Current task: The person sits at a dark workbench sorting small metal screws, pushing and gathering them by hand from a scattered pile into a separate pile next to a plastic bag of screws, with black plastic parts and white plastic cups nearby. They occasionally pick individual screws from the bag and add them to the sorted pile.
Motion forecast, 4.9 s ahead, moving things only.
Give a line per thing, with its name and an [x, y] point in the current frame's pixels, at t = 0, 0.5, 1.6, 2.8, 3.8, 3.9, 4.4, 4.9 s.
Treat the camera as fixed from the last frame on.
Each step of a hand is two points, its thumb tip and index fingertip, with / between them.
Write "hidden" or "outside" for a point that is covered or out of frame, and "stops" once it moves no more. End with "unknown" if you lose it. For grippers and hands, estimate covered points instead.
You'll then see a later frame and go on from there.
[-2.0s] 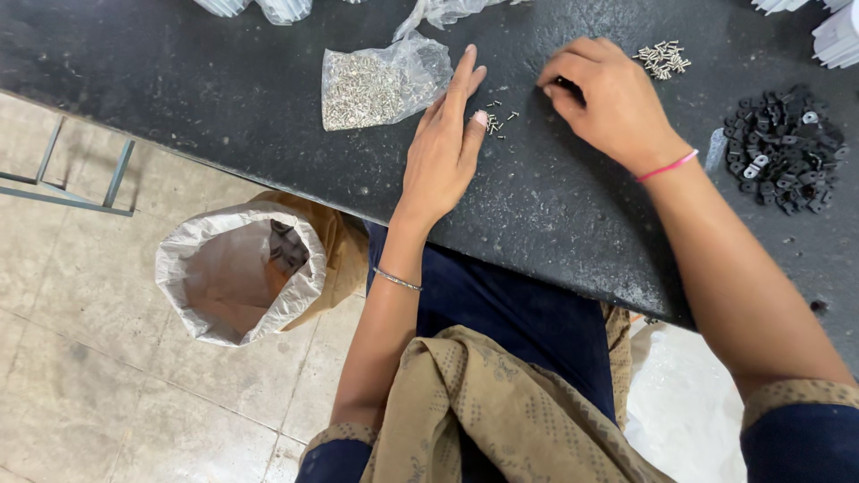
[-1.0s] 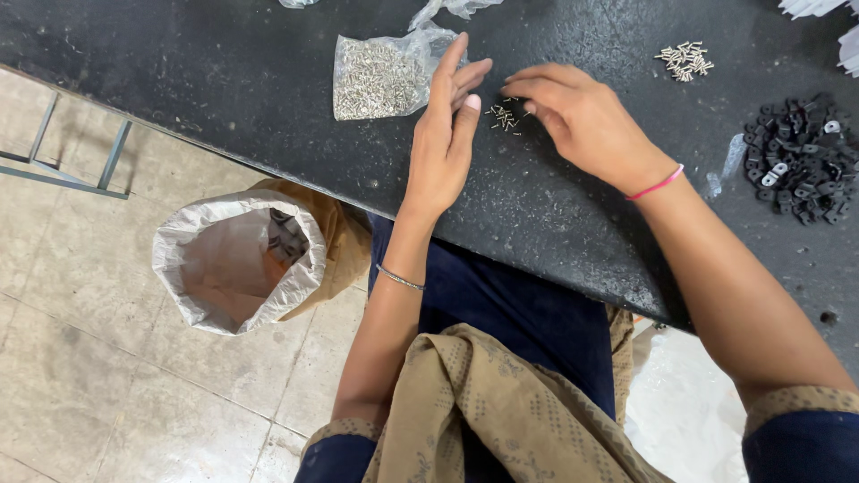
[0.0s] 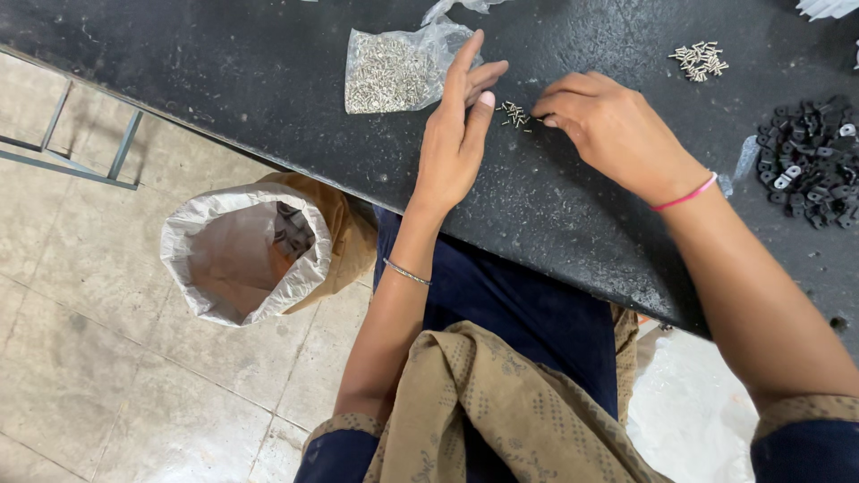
small bunch of metal screws: [529, 119] [527, 127] [623, 73] [690, 62] hidden hidden hidden hidden
small bunch of metal screws: [514, 114] [514, 114] [514, 114] [514, 114] [547, 98] [548, 98] [549, 102] [553, 104]
left hand: [486, 94]/[475, 33] [489, 95]/[478, 36] [494, 96]/[488, 36] [485, 94]/[479, 37] [510, 108]/[512, 41] [510, 108]/[513, 40] [514, 111]/[515, 40] [517, 110]/[516, 39]
right hand: [554, 123]/[541, 110] [537, 144]/[534, 129] [635, 81]/[635, 74] [675, 64]/[673, 56] [578, 90]/[559, 80] [579, 95]/[559, 83] [573, 101]/[565, 93] [573, 105]/[572, 95]

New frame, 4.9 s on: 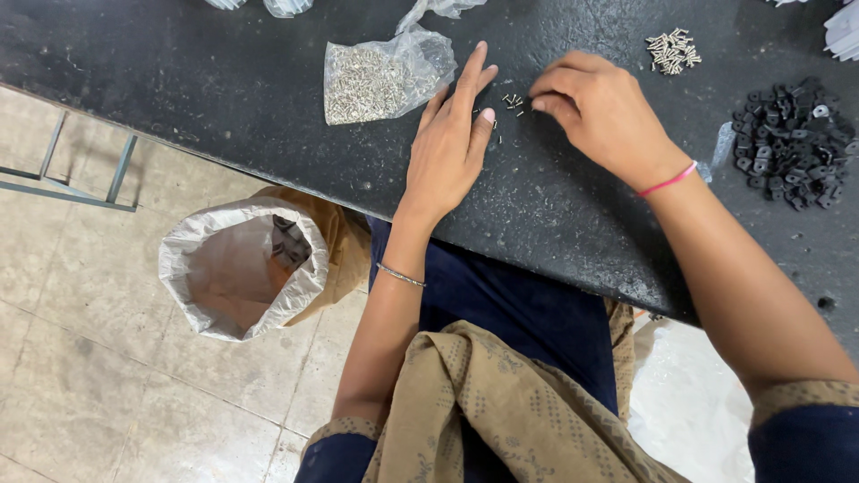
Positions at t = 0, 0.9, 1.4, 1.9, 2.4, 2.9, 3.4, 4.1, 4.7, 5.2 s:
small bunch of metal screws: [522, 103] [516, 104] [510, 101] [510, 101] [510, 101] [503, 101] [502, 100] [506, 102] [504, 105] [558, 77]
right hand: [540, 104]/[538, 94] [534, 120]/[527, 115] [591, 68]/[580, 67] [607, 54]/[590, 53] [538, 90]/[529, 81] [516, 104]/[511, 88] [523, 99]/[507, 86] [519, 105]/[503, 93] [528, 108]/[510, 100] [568, 80]/[565, 73]

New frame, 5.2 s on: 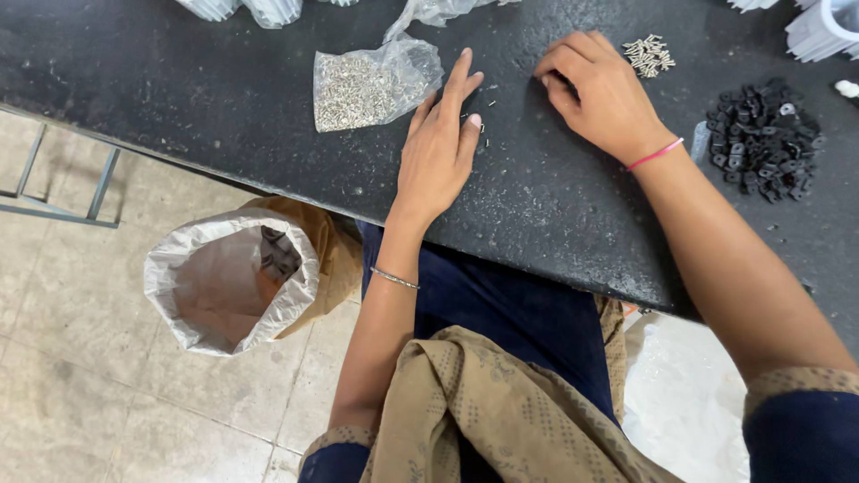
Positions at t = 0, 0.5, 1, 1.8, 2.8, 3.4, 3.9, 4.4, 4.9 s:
clear plastic bag of screws: [372, 87] [372, 87] [372, 87] [360, 86] [354, 86] [365, 86] stops
small bunch of metal screws: [542, 79] [613, 57] [621, 62] hidden hidden hidden hidden hidden hidden
small bunch of metal screws: hidden hidden hidden hidden [382, 68] [484, 104] [493, 102] [500, 100] [519, 92]
left hand: [471, 120]/[462, 51] [471, 121]/[459, 53] [433, 108]/[418, 49] [422, 136]/[443, 124] [352, 123]/[326, 95] [435, 114]/[423, 42] [440, 109]/[433, 42] stops
right hand: [551, 82]/[549, 76] [629, 66]/[624, 62] [541, 73]/[530, 68] [379, 83]/[353, 67] [388, 72]/[380, 58] [527, 74]/[501, 66] [513, 101]/[501, 84] [512, 101]/[505, 91] [529, 93]/[517, 70]

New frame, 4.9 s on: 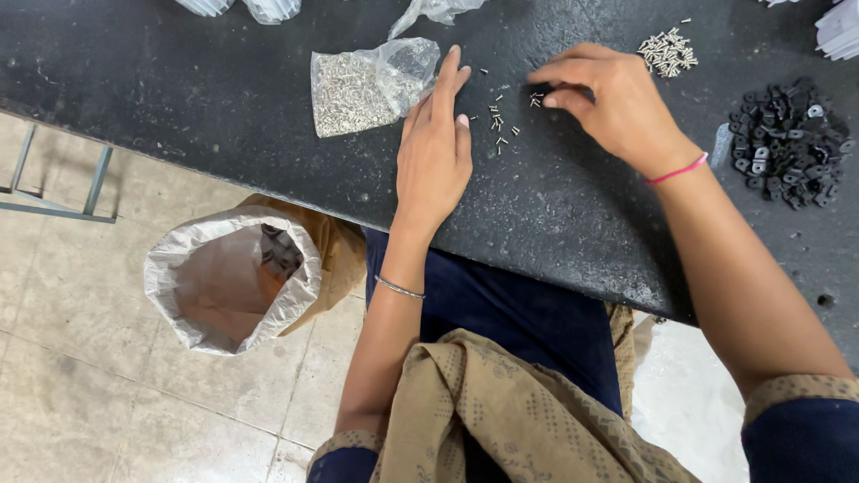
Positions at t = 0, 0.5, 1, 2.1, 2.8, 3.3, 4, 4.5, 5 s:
small bunch of metal screws: [537, 99] [539, 99] [547, 94] [555, 89] [553, 93] [541, 103] [550, 99] [558, 95] [516, 136]
right hand: [548, 100]/[536, 76] [545, 98]/[538, 83] [562, 86]/[558, 82] [570, 89]/[560, 78] [550, 113]/[553, 84] [545, 108]/[546, 94] [559, 100]/[554, 91] [578, 79]/[563, 81] [524, 139]/[522, 126]

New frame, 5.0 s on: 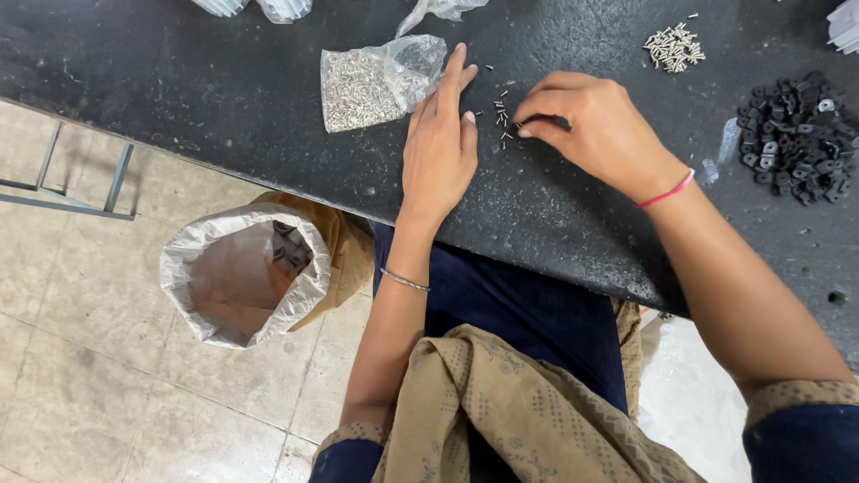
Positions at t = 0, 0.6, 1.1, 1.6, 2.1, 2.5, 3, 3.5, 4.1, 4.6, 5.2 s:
small bunch of metal screws: [518, 127] [506, 137] [506, 138] [505, 141] [506, 142] [503, 146] [565, 133] [566, 91] [603, 88] [641, 66] [657, 58]
right hand: [526, 131]/[524, 117] [516, 142]/[511, 128] [506, 159]/[505, 135] [507, 158]/[502, 139] [518, 144]/[503, 135] [513, 157]/[508, 146] [590, 138]/[571, 131] [564, 103]/[569, 78] [613, 96]/[609, 91] [653, 70]/[648, 65] [505, 110]/[486, 101]

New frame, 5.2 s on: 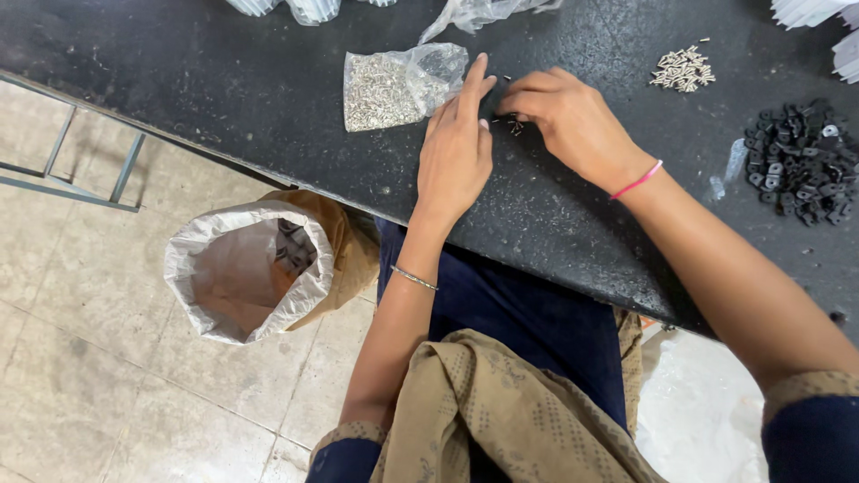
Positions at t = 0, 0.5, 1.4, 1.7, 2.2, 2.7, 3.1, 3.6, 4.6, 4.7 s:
small bunch of metal screws: [505, 114] [538, 97] [532, 96] [541, 98] [546, 99] [551, 98] [523, 91] [548, 100] [549, 114] [558, 115]
left hand: [480, 126]/[477, 55] [480, 124]/[479, 52] [455, 118]/[451, 52] [456, 121]/[451, 52] [467, 118]/[460, 50] [505, 123]/[510, 58] [498, 124]/[491, 50] [496, 125]/[488, 52] [472, 121]/[461, 54] [469, 122]/[458, 56]
right hand: [525, 116]/[508, 107] [575, 82]/[549, 74] [555, 95]/[538, 92] [561, 91]/[546, 89] [566, 91]/[551, 85] [570, 87]/[557, 77] [560, 100]/[523, 87] [569, 97]/[551, 90] [579, 124]/[553, 115] [589, 120]/[564, 114]

